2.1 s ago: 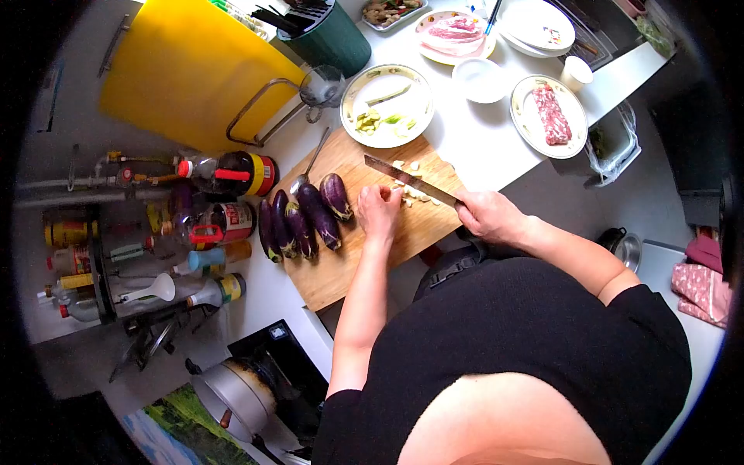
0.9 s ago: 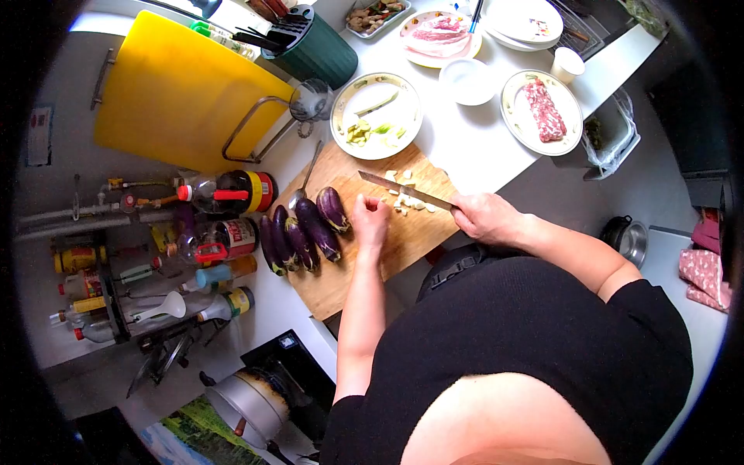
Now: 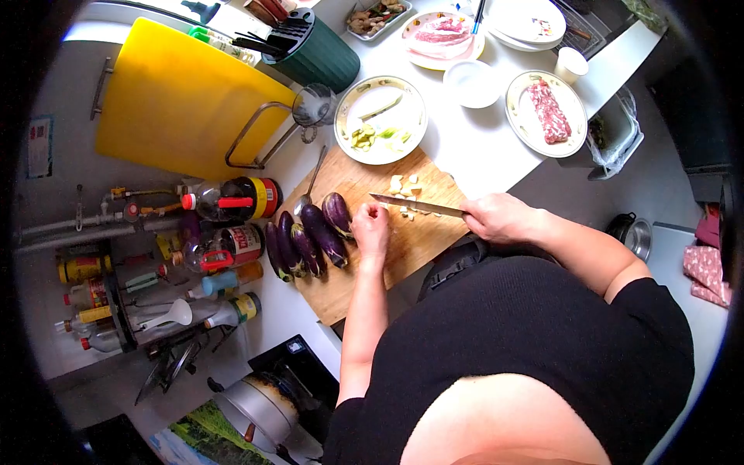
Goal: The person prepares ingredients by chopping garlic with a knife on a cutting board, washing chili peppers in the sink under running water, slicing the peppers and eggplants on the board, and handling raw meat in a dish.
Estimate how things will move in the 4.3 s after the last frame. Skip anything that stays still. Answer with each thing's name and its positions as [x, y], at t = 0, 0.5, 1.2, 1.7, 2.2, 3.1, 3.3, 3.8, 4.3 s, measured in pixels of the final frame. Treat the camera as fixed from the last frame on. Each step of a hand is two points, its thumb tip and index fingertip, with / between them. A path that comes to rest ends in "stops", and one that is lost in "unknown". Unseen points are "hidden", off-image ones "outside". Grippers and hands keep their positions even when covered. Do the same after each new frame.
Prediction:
hammered cleaver with dark handle: [432, 208] [435, 208] [431, 201] [422, 205] [429, 249] hidden hidden [477, 197] [444, 216]
small garlic scrap: [378, 208] [380, 206] [398, 230] [377, 243] [420, 195] hidden hidden hidden hidden
left hand: [379, 204]/[378, 208] [385, 201]/[387, 207] [395, 231]/[389, 226] [386, 238]/[384, 237] [414, 197]/[414, 193] [612, 138]/[611, 132] [615, 131]/[621, 123] [580, 60]/[594, 41] [411, 251]/[415, 246]
right hand: [469, 217]/[471, 217] [472, 220]/[473, 218] [468, 215]/[471, 213] [457, 227]/[463, 227] [461, 269]/[462, 262] [504, 225]/[493, 222] [505, 229]/[495, 228] [504, 212]/[502, 198] [470, 213]/[460, 206]

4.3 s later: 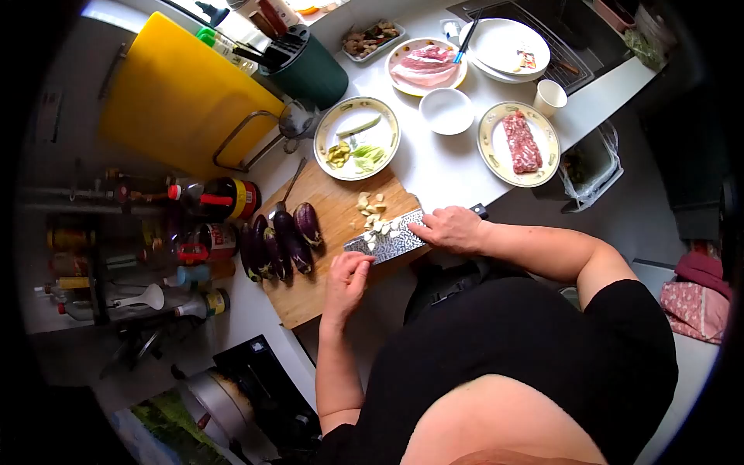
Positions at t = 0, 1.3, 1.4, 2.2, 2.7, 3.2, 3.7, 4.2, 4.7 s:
hammered cleaver with dark handle: [401, 234] [401, 221] [416, 205] [413, 224] [381, 235] [387, 168] [393, 117] [402, 106] [418, 127]
pile of sliced garlic: [375, 219] [375, 219] [375, 219] [377, 215] [364, 219] [370, 140] [373, 133] [376, 128] [376, 128]
left hand: [365, 263]/[370, 259] [333, 211]/[336, 200] [356, 221]/[345, 200] [394, 230]/[353, 194] [377, 212]/[354, 200] [376, 135]/[371, 133] [374, 111]/[371, 111] [360, 107]/[372, 108] [323, 113]/[349, 114]
right hand: [427, 234]/[418, 226] [434, 233]/[431, 224] [446, 224]/[450, 224] [428, 239]/[434, 254] [387, 253]/[396, 272] [393, 189]/[399, 206] [407, 135]/[414, 147] [421, 124]/[428, 136] [443, 139]/[459, 149]

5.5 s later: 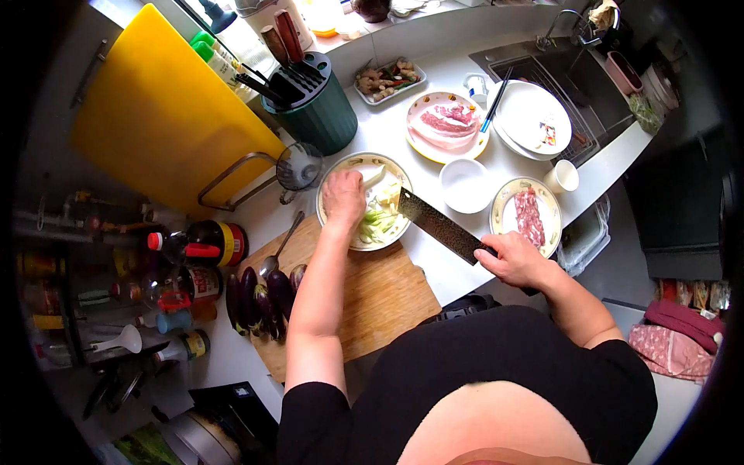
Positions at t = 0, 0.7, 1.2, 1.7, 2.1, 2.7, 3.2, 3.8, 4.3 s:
hammered cleaver with dark handle: [452, 232] [434, 214] [419, 203] [414, 205] [427, 266] [382, 287] stops
left hand: [360, 187]/[360, 179] [384, 226]/[375, 212] [378, 223]/[368, 212] [380, 235]/[370, 235] [328, 256]/[323, 251] [364, 286]/[360, 279] [374, 281]/[367, 272] [372, 281]/[360, 270] [373, 280]/[359, 269]
right hand: [479, 255]/[487, 255] [465, 223]/[480, 223] [453, 208]/[467, 207] [447, 215]/[459, 213] [463, 282]/[469, 270] [408, 296]/[399, 290] [411, 86]/[411, 82] [395, 77]/[393, 72] [393, 80]/[391, 74]

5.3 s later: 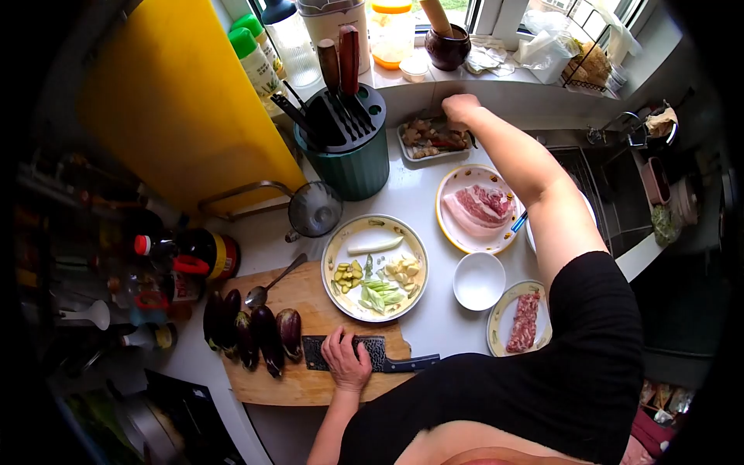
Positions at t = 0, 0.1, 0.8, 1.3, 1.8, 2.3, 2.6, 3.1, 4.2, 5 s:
bunch of red and green chili peppers: [448, 137] [449, 138] [441, 140] [456, 137] [476, 143] [374, 359] [342, 376] [310, 394] [302, 382] [343, 379]
left hand: [360, 346]/[349, 333] [360, 346]/[350, 333] [361, 345]/[349, 333] [361, 345]/[350, 334] [358, 348]/[348, 336] [377, 374]/[369, 343] [361, 371]/[369, 347] [307, 366]/[319, 365] [290, 359]/[302, 356] [325, 349]/[346, 348]
right hand: [455, 121]/[453, 118] [459, 124]/[461, 118] [449, 150]/[448, 142] [464, 141]/[460, 136] [470, 161]/[470, 152] [372, 367]/[367, 327] [350, 383]/[350, 338] [345, 382]/[332, 370] [439, 259]/[440, 253] [366, 365]/[364, 356]

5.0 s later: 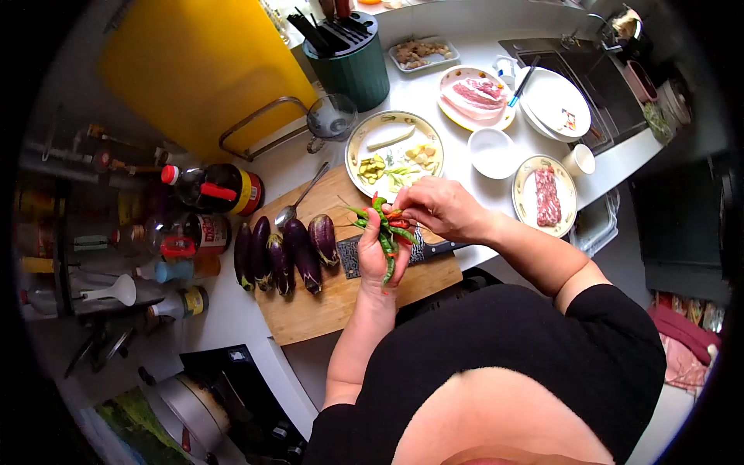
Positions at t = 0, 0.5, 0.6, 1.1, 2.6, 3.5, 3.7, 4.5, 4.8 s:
bunch of red and green chili peppers: [387, 229] [387, 256] [400, 264] [472, 282] [615, 207] [626, 219] [630, 219] [623, 217] [616, 220]
left hand: [363, 213]/[383, 205] [375, 227]/[395, 243] [388, 231]/[407, 250] [473, 252]/[495, 262] [621, 202]/[619, 209] [630, 225]/[628, 228] [634, 228]/[632, 229] [625, 224]/[624, 231] [621, 224]/[619, 230]
right hand: [406, 217]/[403, 207] [441, 274]/[436, 282] [444, 268]/[439, 267] [492, 324]/[492, 316] [638, 225]/[632, 226] [639, 208]/[636, 208] [636, 209]/[633, 210] [628, 205]/[624, 199] [629, 211]/[624, 214]

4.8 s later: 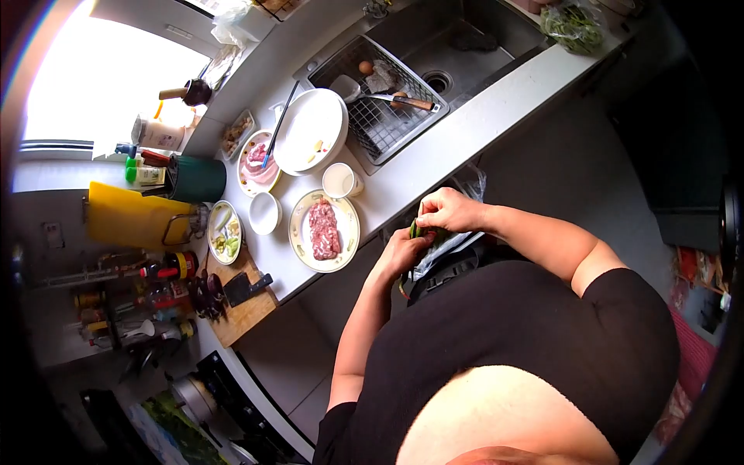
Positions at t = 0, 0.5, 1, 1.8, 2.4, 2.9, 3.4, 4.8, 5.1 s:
bunch of red and green chili peppers: [415, 235] [403, 223] [402, 220] [396, 225] [408, 214] [417, 184] [486, 66] [455, 12] [453, 25]
left hand: [431, 237]/[430, 245] [414, 224]/[412, 223] [416, 227]/[416, 222] [402, 214]/[408, 213] [402, 203]/[406, 192] [416, 174]/[424, 167] [483, 55]/[484, 59] [426, 6]/[456, 15] [422, 12]/[448, 17]
right hand: [417, 224]/[422, 226] [416, 227]/[419, 217] [409, 203]/[411, 207] [430, 200]/[428, 202] [451, 200]/[448, 200] [469, 91]/[468, 97] outside [447, 11]/[446, 19] [435, 13]/[439, 25]

